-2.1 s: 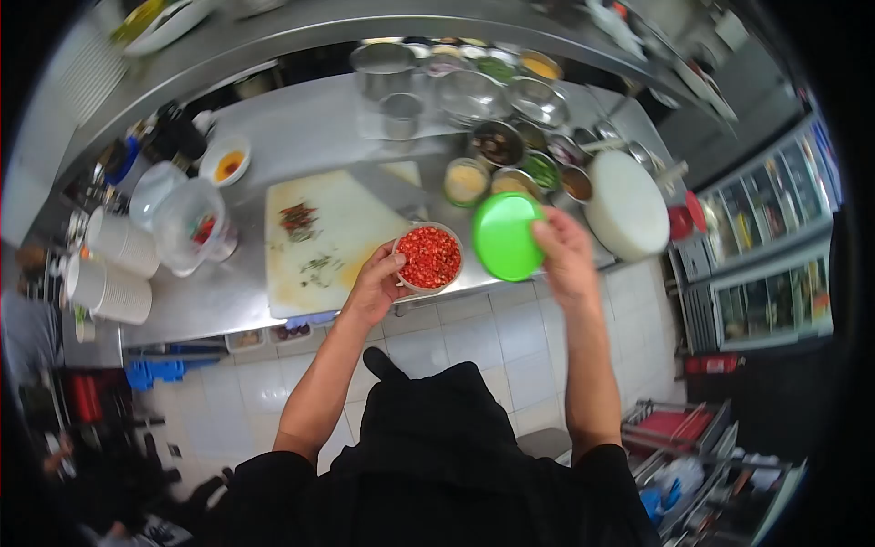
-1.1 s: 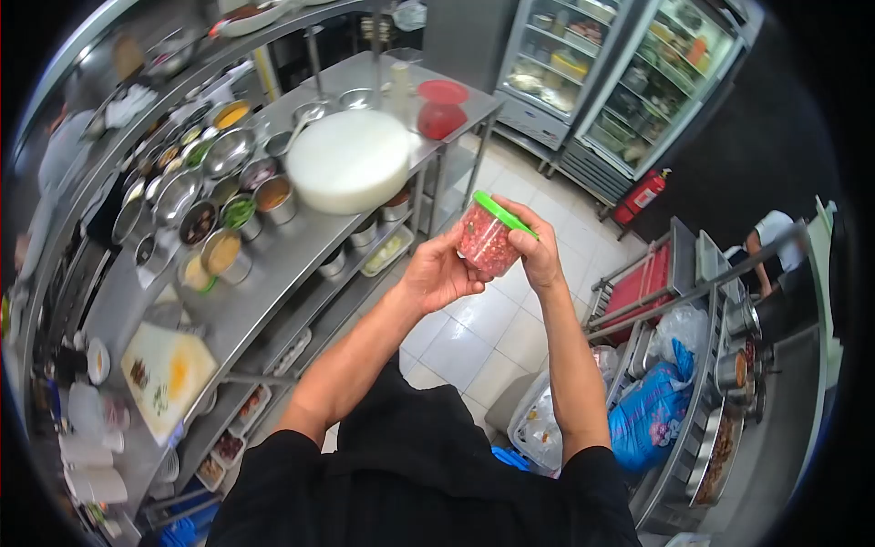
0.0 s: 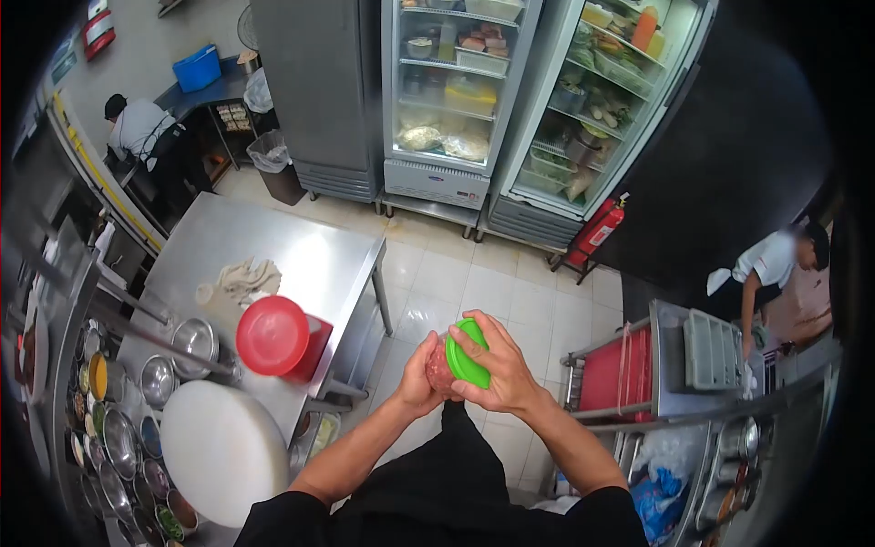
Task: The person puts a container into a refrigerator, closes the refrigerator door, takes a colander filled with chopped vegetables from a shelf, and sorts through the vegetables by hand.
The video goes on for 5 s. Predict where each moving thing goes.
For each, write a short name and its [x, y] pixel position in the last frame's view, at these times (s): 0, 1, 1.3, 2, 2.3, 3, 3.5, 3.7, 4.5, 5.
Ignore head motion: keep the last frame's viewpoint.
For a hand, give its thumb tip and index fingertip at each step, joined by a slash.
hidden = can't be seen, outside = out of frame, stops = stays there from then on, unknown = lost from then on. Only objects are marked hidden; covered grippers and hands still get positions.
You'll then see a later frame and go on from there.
clear plastic container of chopped red chilies: [447, 364] [421, 162] [374, 182] [347, 229] [329, 220] [296, 199] [365, 148] [397, 117] [480, 3] [505, 13]
round green plastic lid: [468, 353] [425, 163] [373, 167] [337, 202] [320, 201] [294, 180] [370, 143] [403, 118] [514, 28] [530, 37]
glass refrigerator door: [453, 79] [453, 79] [453, 79] [409, 10] [408, 26] [399, 33] [512, 19] [543, 34] [563, 11] [563, 11]
left hand: [430, 331]/[470, 336] [415, 160]/[426, 173] [364, 174]/[367, 184] [332, 223]/[342, 233] [317, 213]/[326, 226] [292, 190]/[293, 202] [366, 138]/[359, 149] [396, 107]/[393, 116] outside outside
right hand: [452, 385]/[451, 330] [421, 156]/[411, 132] [396, 135]/[384, 121] [382, 17]/[380, 13] [376, 13]/[377, 13] [364, 7]/[364, 0] outside outside [472, 6]/[499, 1] [497, 14]/[521, 10]

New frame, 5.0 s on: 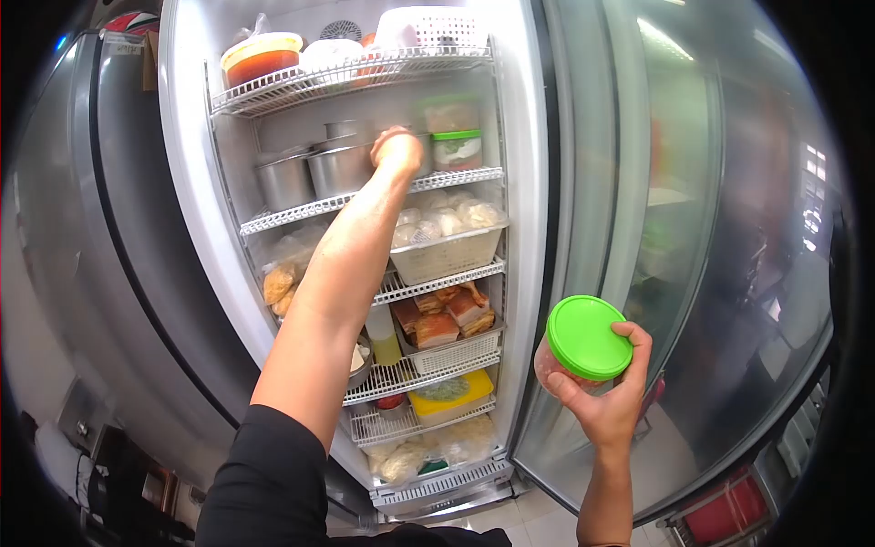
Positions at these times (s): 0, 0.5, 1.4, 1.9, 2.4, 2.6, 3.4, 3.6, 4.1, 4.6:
clear plastic container of chopped red chilies: [577, 354] [508, 209] hidden hidden hidden hidden hidden hidden hidden hidden
round green plastic lid: [589, 336] [522, 190] [447, 130] [418, 109] [418, 109] [418, 109] hidden hidden hidden hidden
glass refrigerator door: [690, 260] [690, 260] [690, 260] [690, 260] [690, 260] [663, 316] [725, 280] [728, 258] [707, 276] [655, 362]
small steel pot of chopped vegetables: [412, 155] [413, 97] [427, 149] [404, 157] [404, 157] [404, 157] [410, 133] [411, 129] [405, 147] [380, 164]
left hand: [407, 145]/[401, 144] [407, 75]/[386, 86] [421, 136]/[400, 141] unknown
right hand: [557, 372]/[615, 327] [488, 217]/[530, 175] [527, 235]/[547, 210] unknown

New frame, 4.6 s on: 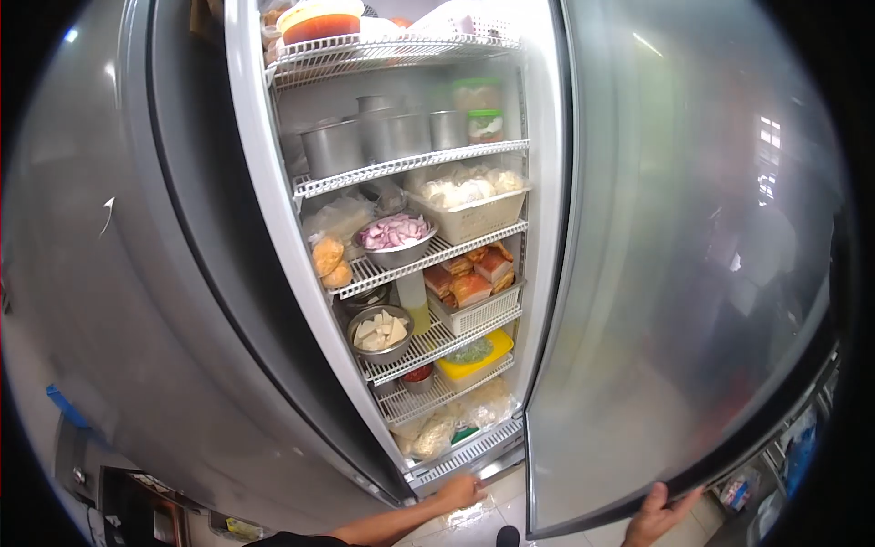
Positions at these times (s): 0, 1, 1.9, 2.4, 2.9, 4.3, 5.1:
glass refrigerator door: [684, 260] [412, 253] [458, 288] [458, 288] hidden hidden hidden
left hand: [486, 492]/[482, 482] [398, 456]/[386, 449] [508, 502]/[499, 511] [689, 409]/[675, 429] [766, 452]/[755, 473] unknown
right hand: [660, 484]/[696, 467] [561, 508]/[577, 497] [665, 484]/[670, 477] [746, 415]/[754, 414] outside [732, 505]/[727, 517] [799, 429]/[797, 430]

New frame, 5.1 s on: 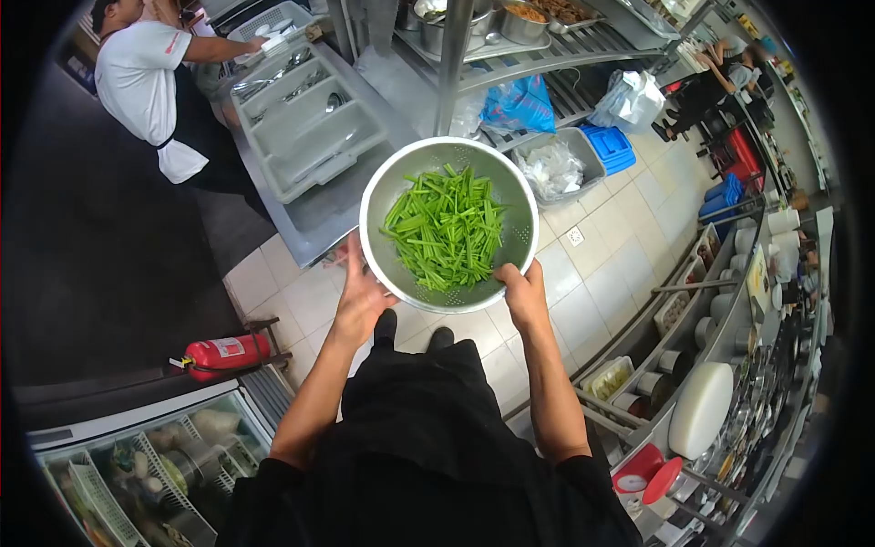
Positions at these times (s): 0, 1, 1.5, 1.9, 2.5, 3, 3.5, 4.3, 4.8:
steel colander: [448, 224] [391, 226] [393, 245] [396, 254] [400, 258] [347, 243] [362, 245] [365, 179] [370, 159]
chopped green vegetables: [444, 228] [382, 236] [391, 249] [394, 257] [395, 262] [352, 252] [363, 250] [363, 185] [360, 163]
gray four-compartment cutlery tray: [304, 118] [304, 118] [304, 118] [304, 118] [304, 118] [304, 118] [291, 127] stops
left hand: [377, 290]/[374, 235] [335, 232]/[370, 225] [321, 251]/[362, 236] [323, 260]/[361, 245] [334, 263]/[368, 250] [298, 259]/[324, 254] [318, 247]/[343, 249] [341, 207]/[339, 202] [333, 173]/[338, 179]
right hand: [501, 264]/[494, 252] [388, 245]/[383, 196] [452, 211]/[444, 204] [455, 220]/[454, 214] [428, 230]/[435, 232] [376, 127]/[383, 115] [343, 147]/[353, 146] [276, 167]/[285, 178] [370, 183]/[358, 150]

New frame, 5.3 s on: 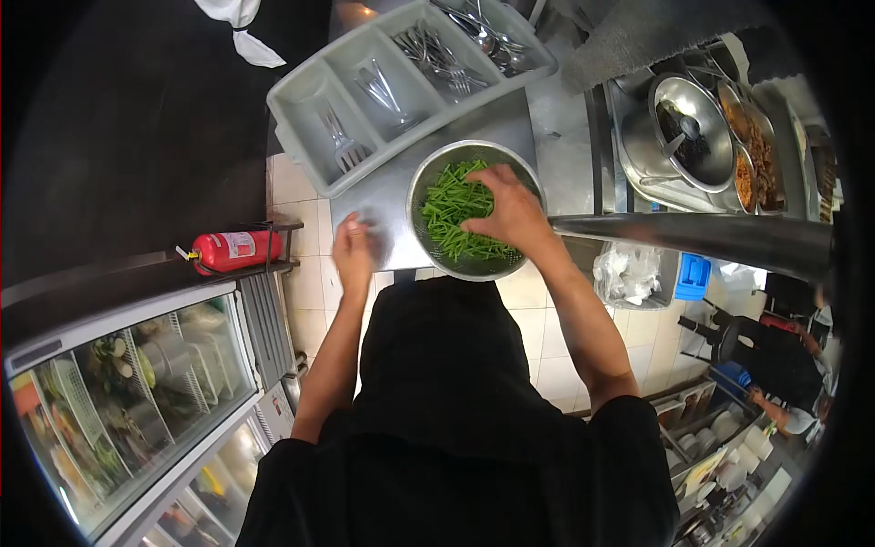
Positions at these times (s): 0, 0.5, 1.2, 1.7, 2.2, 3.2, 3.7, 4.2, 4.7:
left hand: [353, 218]/[356, 211] [342, 223]/[319, 212] stops
right hand: [471, 221]/[470, 174] [478, 220]/[472, 176] [490, 209]/[464, 184] [491, 205]/[467, 173] [438, 217]/[452, 167] [481, 213]/[468, 179] [471, 224]/[469, 174] [462, 207]/[469, 172] [477, 235]/[469, 199]

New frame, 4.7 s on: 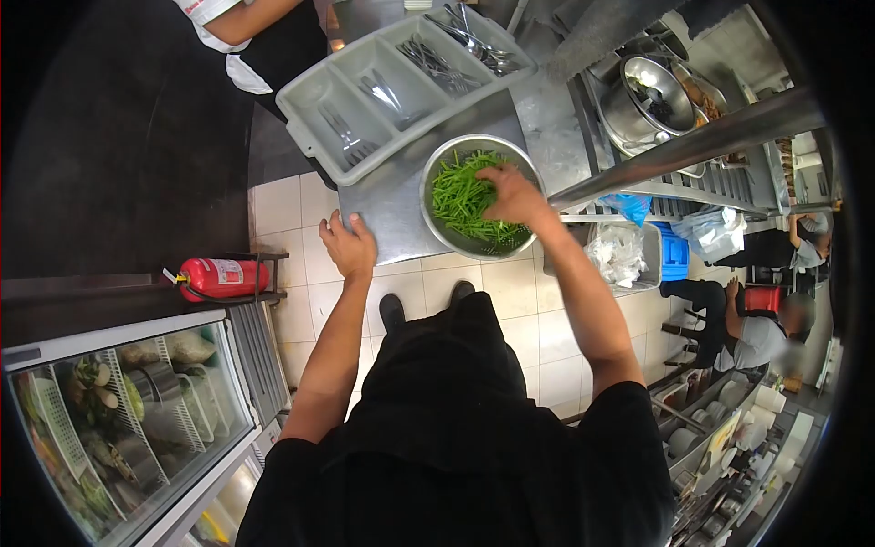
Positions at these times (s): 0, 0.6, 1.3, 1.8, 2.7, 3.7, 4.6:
right hand: [489, 212]/[478, 180] [495, 178]/[481, 158] [496, 173]/[478, 156] [475, 222]/[476, 219] [473, 190]/[468, 152] [488, 202]/[468, 170] [465, 191]/[449, 160]

